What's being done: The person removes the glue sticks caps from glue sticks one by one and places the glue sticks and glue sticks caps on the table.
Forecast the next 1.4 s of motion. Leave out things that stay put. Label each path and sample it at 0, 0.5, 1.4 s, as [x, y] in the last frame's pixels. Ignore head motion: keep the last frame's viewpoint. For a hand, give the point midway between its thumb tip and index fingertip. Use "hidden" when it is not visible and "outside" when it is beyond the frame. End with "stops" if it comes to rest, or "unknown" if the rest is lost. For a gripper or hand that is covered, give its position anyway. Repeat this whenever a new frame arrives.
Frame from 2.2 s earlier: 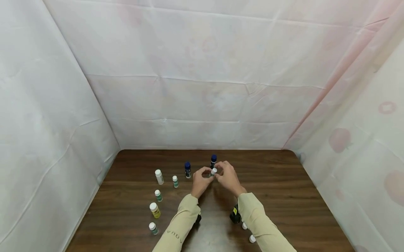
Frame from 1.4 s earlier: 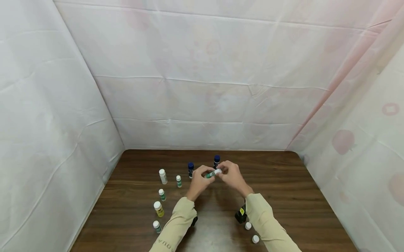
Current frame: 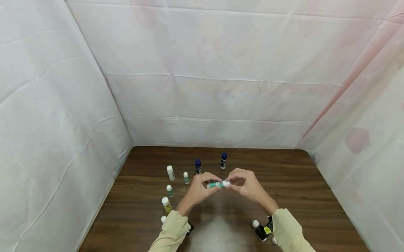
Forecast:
green glue stick: [215, 185] [214, 189] [206, 188]
small white cap: [226, 183] [225, 188] [235, 192]
left hand: [220, 186] [218, 190] [205, 191]
right hand: [226, 186] [225, 191] [234, 196]

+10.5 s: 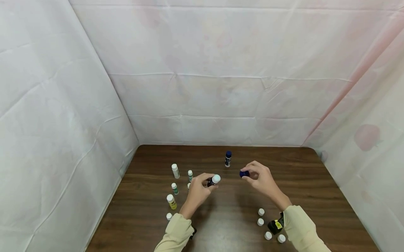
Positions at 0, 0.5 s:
dark blue glue stick: [213, 181] [209, 188]
dark blue cap: [244, 174] [252, 180]
left hand: [217, 182] [213, 191]
right hand: [242, 176] [248, 183]

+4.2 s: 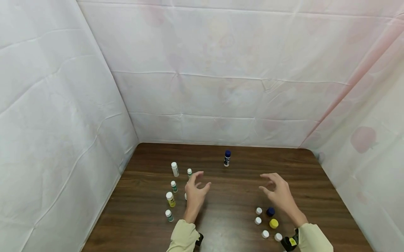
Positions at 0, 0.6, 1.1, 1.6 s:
left hand: [205, 179] [214, 173] [218, 168] [220, 165]
right hand: [260, 184] [251, 173] [245, 166] [241, 161]

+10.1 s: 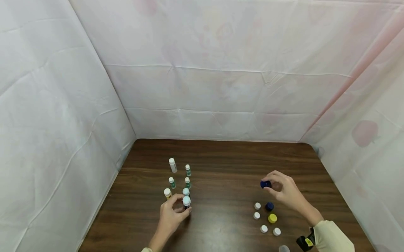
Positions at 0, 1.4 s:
dark blue glue stick: [187, 203] [188, 211]
dark blue cap: [266, 184] [260, 197]
left hand: [187, 206] [189, 215]
right hand: [264, 187] [258, 199]

